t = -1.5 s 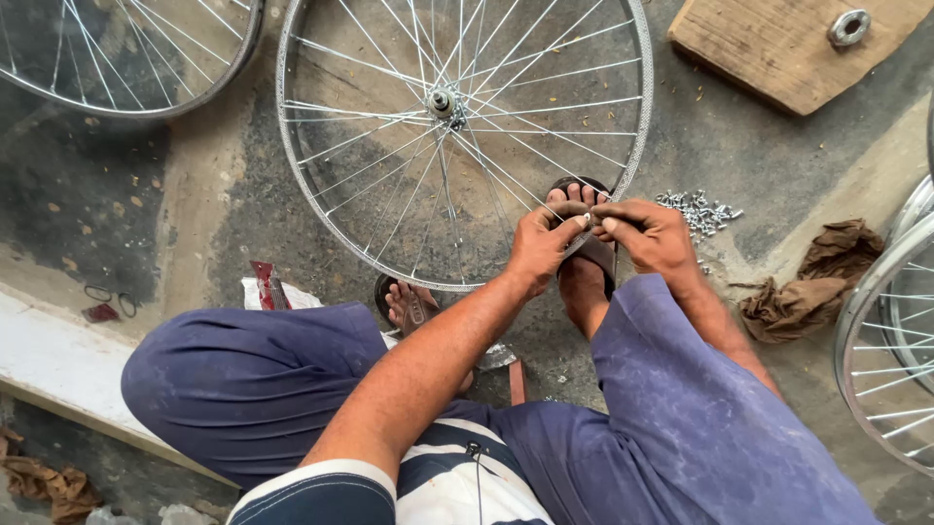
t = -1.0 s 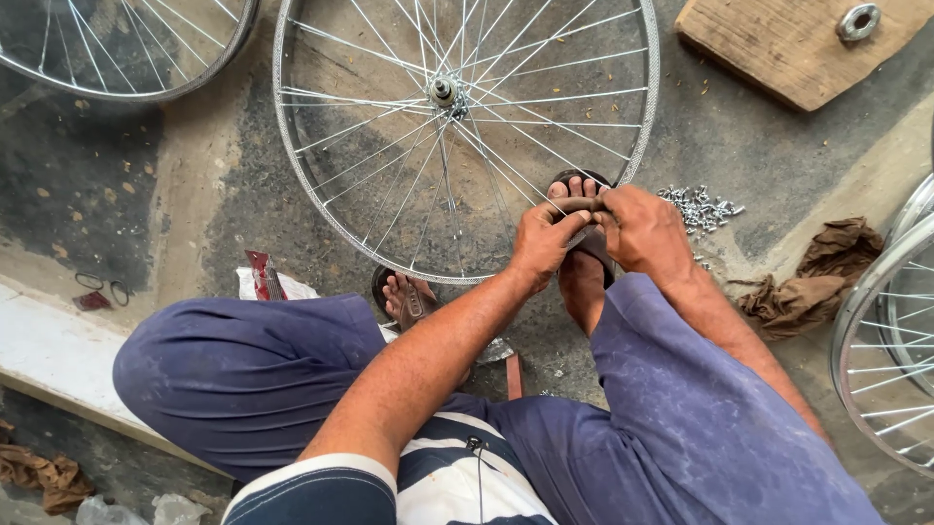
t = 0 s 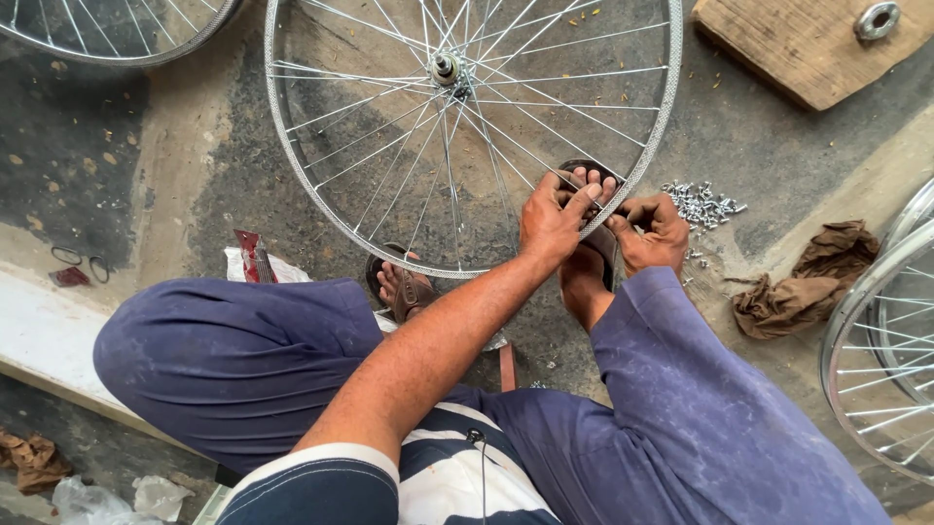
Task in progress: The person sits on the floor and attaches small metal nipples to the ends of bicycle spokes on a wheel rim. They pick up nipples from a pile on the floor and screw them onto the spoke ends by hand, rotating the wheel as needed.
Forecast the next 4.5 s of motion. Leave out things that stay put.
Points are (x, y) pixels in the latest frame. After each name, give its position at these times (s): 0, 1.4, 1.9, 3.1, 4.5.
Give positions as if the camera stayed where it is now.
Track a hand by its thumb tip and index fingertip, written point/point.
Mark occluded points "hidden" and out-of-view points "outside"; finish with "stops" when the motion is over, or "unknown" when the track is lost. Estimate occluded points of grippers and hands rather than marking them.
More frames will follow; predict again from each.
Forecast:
silver spoked bicycle wheel: (463, 76) (462, 86) (459, 85) (465, 89) (451, 98)
left hand: (598, 190)/(576, 187) (589, 208)/(595, 193) (592, 211)/(596, 189) (586, 209)/(597, 192) (537, 207)/(543, 195)
right hand: (608, 215)/(629, 216) (590, 224)/(596, 209) (589, 224)/(594, 211) (591, 225)/(600, 209) (636, 272)/(643, 264)

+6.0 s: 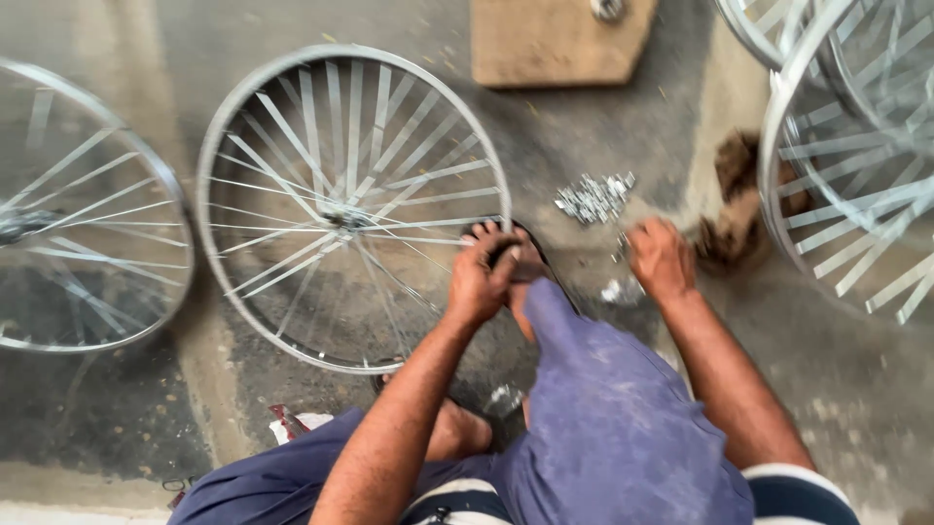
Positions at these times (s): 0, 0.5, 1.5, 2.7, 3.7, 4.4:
silver spoked bicycle wheel: (350, 216) (368, 238) (369, 213) (374, 177) stops
small metal spoke nipple: hidden (596, 232) (559, 216) hidden hidden hidden
left hand: (516, 256)/(517, 244) (527, 251)/(528, 238) (511, 230)/(485, 220) (499, 227)/(487, 217) (509, 233)/(486, 215) (510, 229)/(487, 211)
right hand: (639, 241)/(634, 237) (596, 239)/(599, 222) (556, 219)/(560, 203) (543, 237)/(554, 224) (534, 238)/(541, 222) (534, 235)/(537, 221)

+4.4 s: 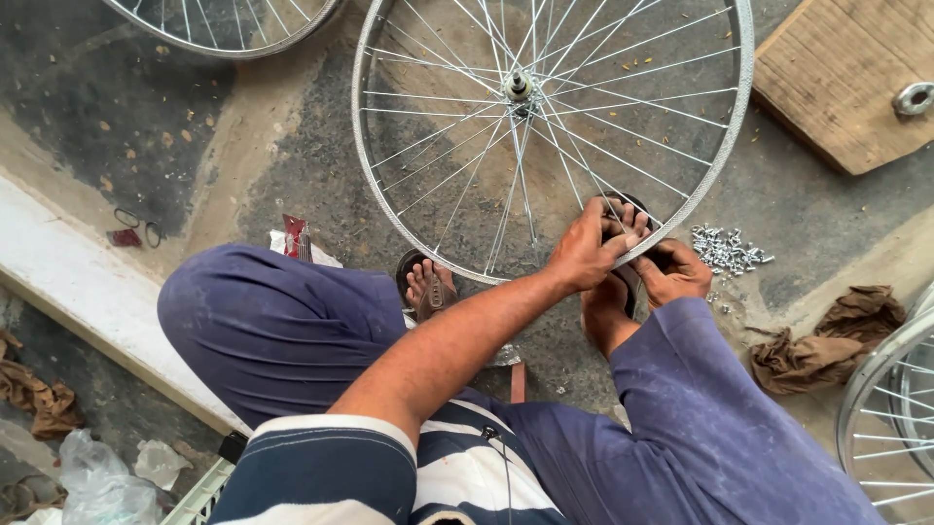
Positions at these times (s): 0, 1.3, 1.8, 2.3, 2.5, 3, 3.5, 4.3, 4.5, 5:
silver spoked bicycle wheel: (537, 90) (532, 90) (536, 96) (537, 96) (536, 95) (531, 95) (532, 103) (508, 107) (510, 103) (497, 98)
left hand: (636, 238)/(616, 206) (635, 215)/(615, 210) (636, 239)/(642, 225) (639, 239)/(642, 231) (644, 239)/(641, 229) (521, 144)/(503, 142) (518, 189)/(517, 189) (545, 252)/(526, 243) (551, 249)/(546, 250) (558, 239)/(551, 234)
right hand: (636, 256)/(648, 245) (637, 257)/(643, 242) (634, 256)/(645, 239) (636, 261)/(646, 241) (634, 259)/(646, 242) (638, 250)/(650, 234) (618, 261)/(640, 239) (617, 269)/(622, 238) (614, 273)/(617, 234) (674, 298)/(679, 293)

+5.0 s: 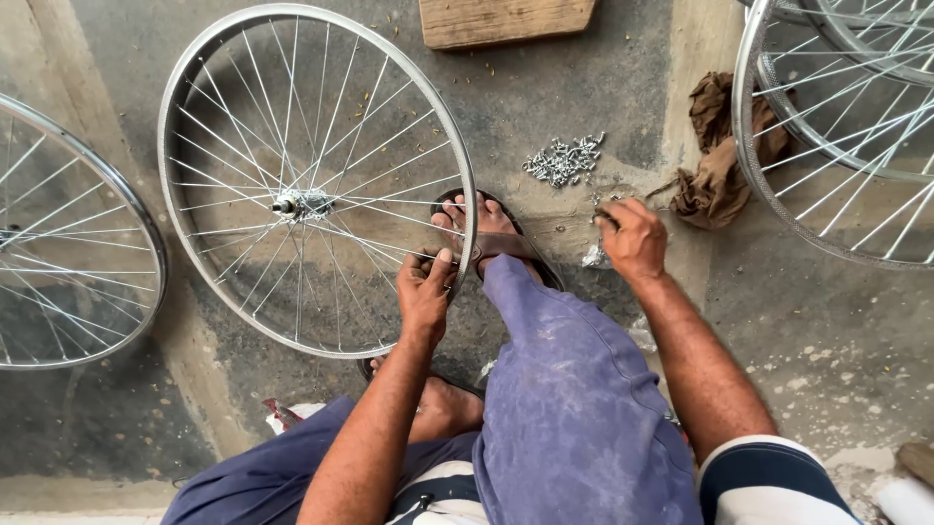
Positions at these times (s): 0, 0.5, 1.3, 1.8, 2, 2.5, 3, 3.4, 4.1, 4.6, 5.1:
silver spoked bicycle wheel: (311, 195) (307, 195) (319, 192) (341, 212) (360, 229) (362, 216) (342, 163) (343, 164) (339, 164) (356, 159) (352, 164)
small metal spoke nipple: hidden hidden (607, 215) (567, 219) (551, 220) (507, 224) (496, 203) (493, 205) hidden hidden hidden
left hand: (444, 252)/(443, 249) (441, 252)/(439, 249) (449, 251)/(448, 247) (466, 259)/(455, 249) (479, 251)/(476, 250) (490, 240)/(483, 227) (498, 208)/(496, 199) (495, 208)/(494, 197) (495, 206)/(499, 194) (498, 199)/(486, 192) (496, 199)/(485, 194)
right hand: (602, 214)/(605, 205) (600, 210)/(602, 217) (612, 220)/(613, 219) (610, 208)/(611, 196) (610, 202)/(613, 197) (513, 218)/(515, 213) (502, 197)/(500, 194) (496, 201)/(503, 189) (493, 205)/(490, 195) (527, 211)/(534, 199) (525, 209)/(538, 201)

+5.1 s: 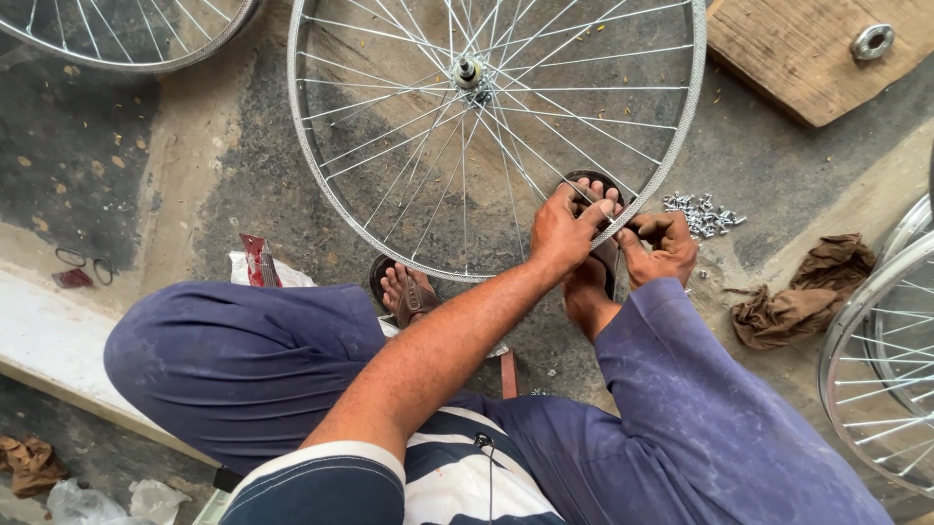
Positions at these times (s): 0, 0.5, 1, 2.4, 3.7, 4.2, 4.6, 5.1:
silver spoked bicycle wheel: (485, 82) (483, 96) (474, 129) (488, 112) (495, 105) stops
left hand: (609, 204)/(588, 192) (603, 221)/(572, 199) (586, 241)/(597, 225) (604, 227)/(606, 215) (328, 1)/outside (334, 3)/outside outside (319, 14)/outside
right hand: (622, 228)/(641, 228) (610, 236)/(620, 222) (603, 242)/(604, 228) (610, 242)/(615, 224) (612, 250)/(618, 229) (612, 250)/(620, 227) (607, 250)/(616, 235) (607, 248)/(618, 227)

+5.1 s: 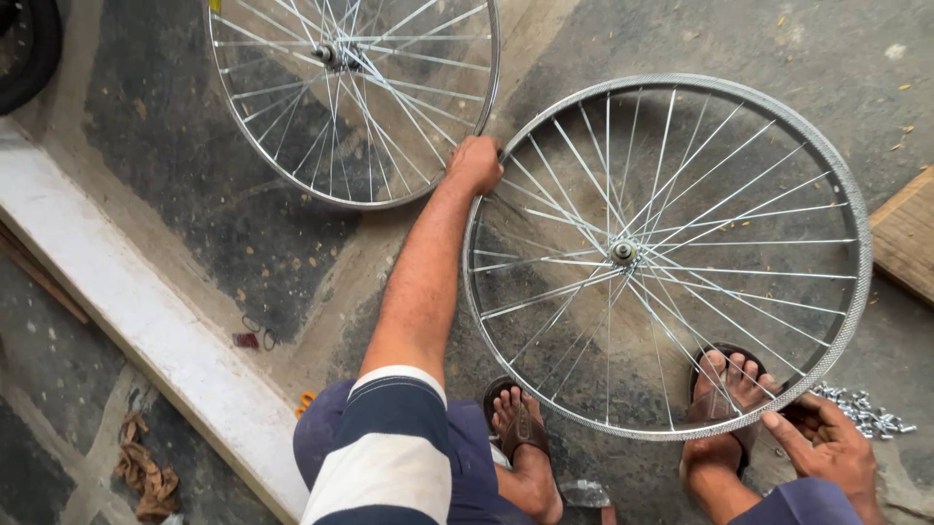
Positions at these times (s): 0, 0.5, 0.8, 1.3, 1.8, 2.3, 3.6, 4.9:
silver spoked bicycle wheel: (651, 255) (642, 272) (638, 275) (631, 284) (629, 280) (616, 262) (623, 245) (633, 272)
left hand: (494, 167)/(495, 154) (524, 137)/(537, 128) (529, 139)/(540, 123) (563, 125)/(575, 119) (649, 108)/(677, 87) (605, 101)/(626, 80) (732, 367)/(748, 346) (741, 364)/(754, 354)
right hand: (772, 420)/(785, 395) (766, 431)/(781, 404) (761, 430)/(775, 406) (750, 436)/(766, 408) (747, 429)/(763, 401) (743, 402)/(750, 372) (735, 384)/(742, 358) (825, 418)/(846, 402)

